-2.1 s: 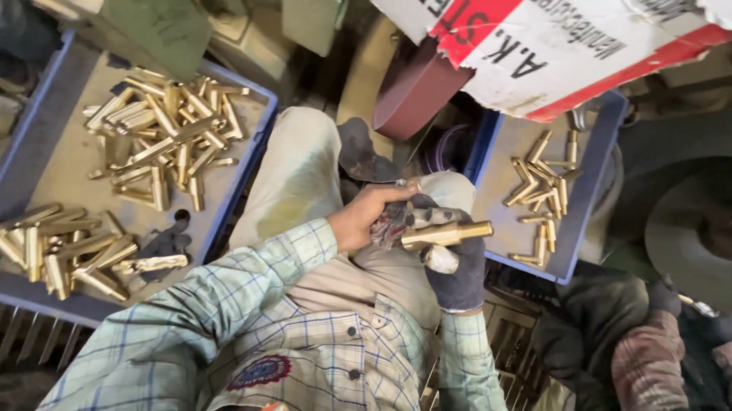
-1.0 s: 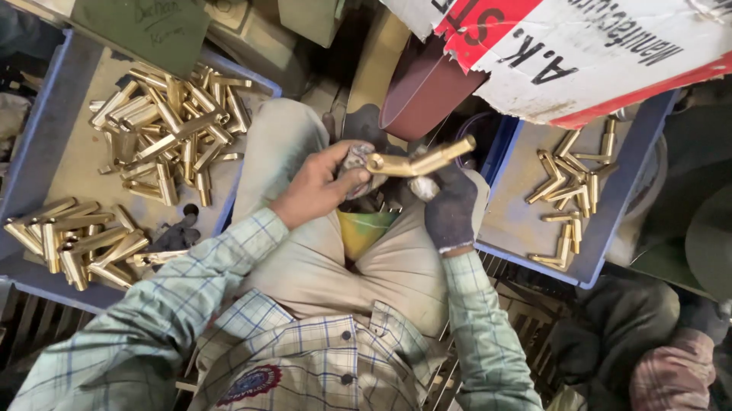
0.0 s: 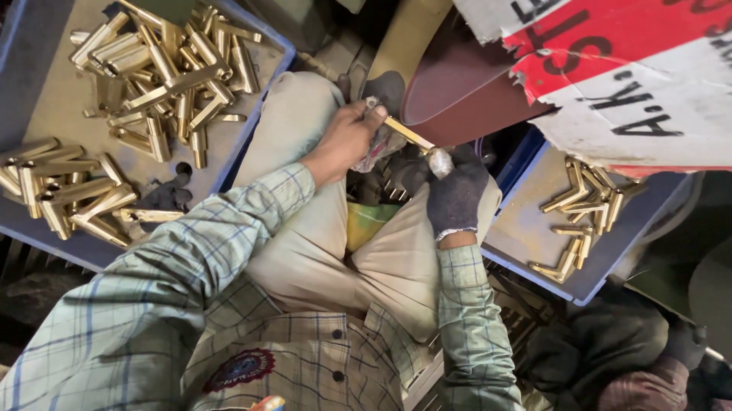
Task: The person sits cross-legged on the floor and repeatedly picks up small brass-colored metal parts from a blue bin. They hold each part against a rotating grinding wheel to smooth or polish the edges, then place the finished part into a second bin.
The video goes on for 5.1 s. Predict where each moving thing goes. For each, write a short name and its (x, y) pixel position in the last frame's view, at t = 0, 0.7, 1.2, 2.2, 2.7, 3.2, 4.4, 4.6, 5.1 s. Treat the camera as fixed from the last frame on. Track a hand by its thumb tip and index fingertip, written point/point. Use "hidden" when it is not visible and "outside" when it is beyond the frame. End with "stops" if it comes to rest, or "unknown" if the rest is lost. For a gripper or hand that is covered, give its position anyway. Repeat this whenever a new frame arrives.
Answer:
L-shaped brass part: (421, 142) (452, 148) (474, 223) (446, 160) (455, 165) (456, 166) (440, 156) (425, 151) (428, 144)
crumpled gray and red rag: (377, 137) (396, 133) (399, 204) (403, 158) (404, 162) (401, 163) (390, 158) (389, 159) (389, 148)
left hand: (381, 109)/(385, 119) (407, 127)/(414, 117) (402, 213)/(424, 172) (412, 138)/(413, 140) (410, 144)/(415, 144) (411, 147)/(417, 145) (396, 141)/(400, 144) (398, 135)/(400, 143) (397, 128)/(402, 131)
right hand: (434, 154)/(439, 149) (450, 162)/(455, 143) (460, 228)/(485, 198) (435, 191)/(445, 177) (455, 171)/(458, 161) (456, 170)/(461, 156) (441, 170)/(442, 164) (435, 175)/(435, 167) (439, 172)/(443, 163)

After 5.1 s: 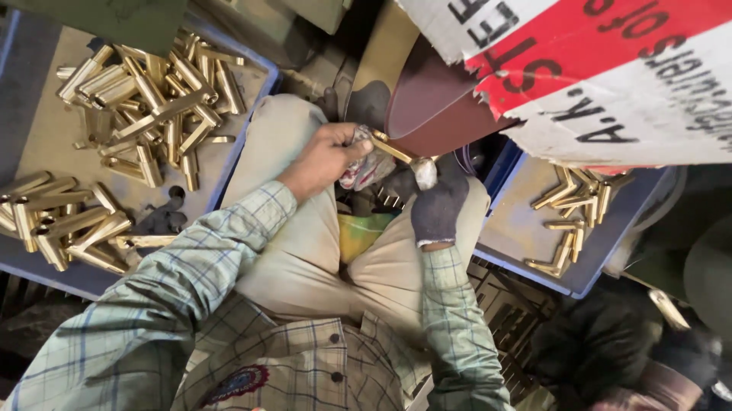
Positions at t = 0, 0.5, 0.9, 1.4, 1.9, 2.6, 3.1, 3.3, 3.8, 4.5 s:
L-shaped brass part: (404, 156) (402, 157) (442, 249) (425, 193) (404, 164) (390, 153) (433, 213) (446, 260) (403, 252) (380, 204)
crumpled gray and red rag: (364, 164) (358, 167) (366, 214) (367, 185) (359, 173) (349, 165) (363, 196) (368, 237) (389, 229) (377, 181)
left hand: (370, 145)/(376, 147) (367, 143)/(373, 144) (369, 232)/(391, 199) (369, 180)/(382, 162) (371, 145)/(373, 154) (358, 134)/(358, 140) (365, 211)/(382, 178) (374, 256)/(394, 215) (394, 239)/(414, 210) (386, 164)/(396, 169)
right hand: (419, 182)/(423, 173) (422, 164)/(426, 147) (441, 253)/(468, 227) (430, 200)/(441, 180) (405, 187)/(417, 160) (412, 175)/(416, 161) (434, 218)/(458, 193) (426, 270)/(468, 241) (383, 264)/(398, 241) (386, 216)/(381, 198)

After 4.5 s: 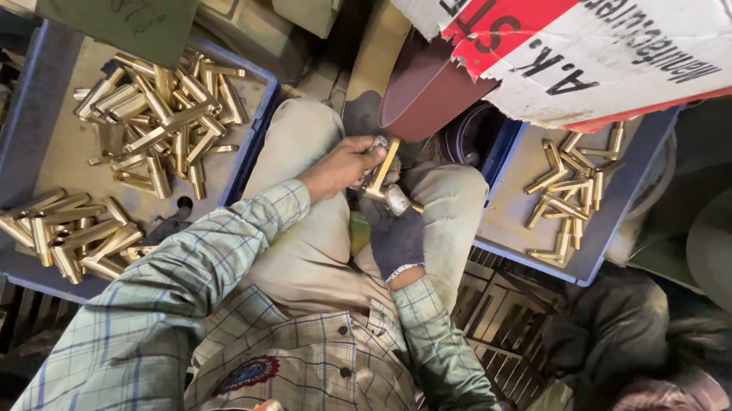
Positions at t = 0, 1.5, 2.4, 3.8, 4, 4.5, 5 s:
L-shaped brass part: (380, 187) (390, 141) (346, 271) (395, 149) (395, 145) (319, 241) (202, 151)
crumpled gray and red rag: (375, 167) (374, 164) (353, 202) (375, 168) (378, 162) (343, 180) (225, 172)
left hand: (383, 149)/(393, 154) (374, 127)/(387, 131) (361, 190)/(377, 185) (379, 136)/(388, 141) (381, 129)/(389, 136) (347, 162)/(359, 161) (200, 140)/(211, 142)
right hand: (386, 196)/(380, 182) (381, 153)/(396, 157) (378, 250)/(384, 224) (428, 154)/(411, 143) (420, 145)/(408, 137) (350, 235)/(357, 214) (335, 227)/(338, 195)

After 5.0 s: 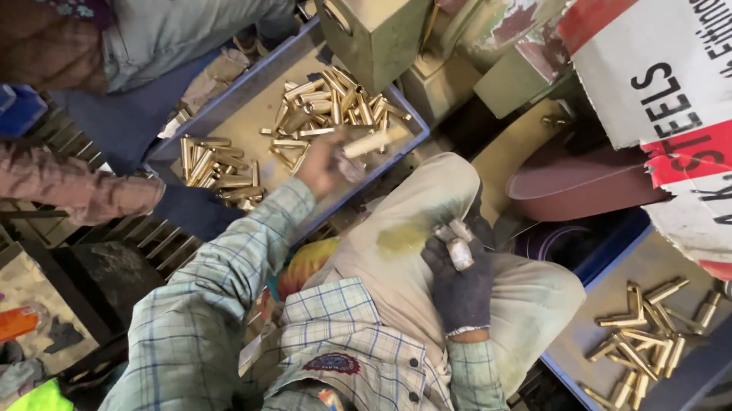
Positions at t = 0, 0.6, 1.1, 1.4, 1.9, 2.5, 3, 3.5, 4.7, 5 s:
L-shaped brass part: (373, 142) (297, 84) stops
L-shaped brass part: (620, 342) (620, 342) (620, 342) (607, 329) (718, 402) outside (591, 320) (563, 248) (513, 218) (530, 229)
crumpled gray and red rag: (348, 166) (434, 175) (430, 165) (426, 162) (430, 170) (487, 299) (479, 263) (473, 222) (453, 214) (469, 213)
left hand: (343, 132)/(351, 138) (435, 146)/(443, 149) (432, 135)/(445, 147) (428, 132)/(437, 143) (431, 143)/(443, 147) (517, 281)/(502, 291) (485, 267)/(500, 253) (479, 225)/(487, 208) (472, 189)/(466, 199) (482, 196)/(482, 206)
right hand: (436, 250)/(450, 225) (537, 273)/(536, 258) (564, 332)/(581, 345) (556, 328)/(567, 336) (624, 379)/(644, 374) (565, 346)/(587, 333) (521, 295)/(539, 289) (515, 248)/(526, 235) (497, 252)/(514, 239) (513, 241)/(516, 230)

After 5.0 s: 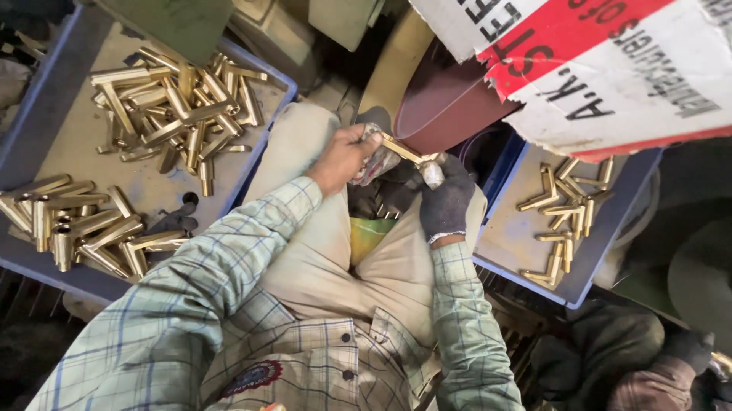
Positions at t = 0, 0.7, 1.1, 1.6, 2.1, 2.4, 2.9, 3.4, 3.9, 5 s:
L-shaped brass part: (413, 156) (447, 209) (443, 184) (428, 178) (439, 179) (424, 175) (413, 171) (419, 171) (428, 167) (432, 185)
crumpled gray and red rag: (374, 158) (387, 198) (394, 179) (389, 176) (393, 178) (384, 178) (379, 177) (382, 176) (384, 169) (377, 178)
left hand: (380, 136)/(384, 145) (391, 187)/(405, 174) (402, 166)/(406, 169) (396, 156)/(401, 161) (398, 160)/(403, 162) (394, 153)/(398, 158) (390, 153)/(392, 160) (390, 156)/(393, 161) (387, 151)/(391, 155) (380, 171)/(391, 156)
right hand: (424, 169)/(424, 158) (439, 210)/(453, 199) (434, 196)/(444, 181) (422, 204)/(427, 193) (434, 188)/(440, 175) (426, 201)/(432, 192) (419, 194)/(429, 175) (424, 184)/(425, 180) (435, 172)/(433, 167) (433, 192)/(445, 175)

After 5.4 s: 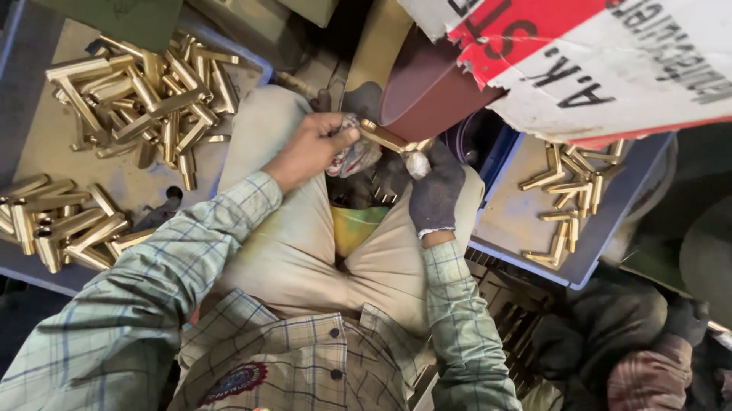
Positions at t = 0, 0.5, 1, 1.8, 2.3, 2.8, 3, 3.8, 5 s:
L-shaped brass part: (403, 146) (387, 141) (393, 142) (408, 223) (406, 229) (382, 192) (377, 190) (387, 173) (399, 150)
crumpled gray and red rag: (352, 151) (347, 149) (355, 151) (364, 196) (389, 192) (380, 165) (379, 163) (370, 170) (376, 161)
left hand: (357, 133)/(364, 135) (356, 118)/(355, 125) (364, 118)/(361, 123) (372, 183)/(388, 173) (387, 199)/(405, 176) (386, 158)/(398, 162) (385, 153)/(397, 160) (384, 138)/(390, 147) (384, 121)/(385, 134)
right hand: (408, 152)/(413, 140) (391, 161)/(399, 152) (402, 168)/(404, 157) (385, 243)/(427, 215) (420, 245)/(440, 224) (383, 212)/(388, 190) (406, 202)/(393, 186) (420, 182)/(407, 170) (417, 154)/(404, 144)

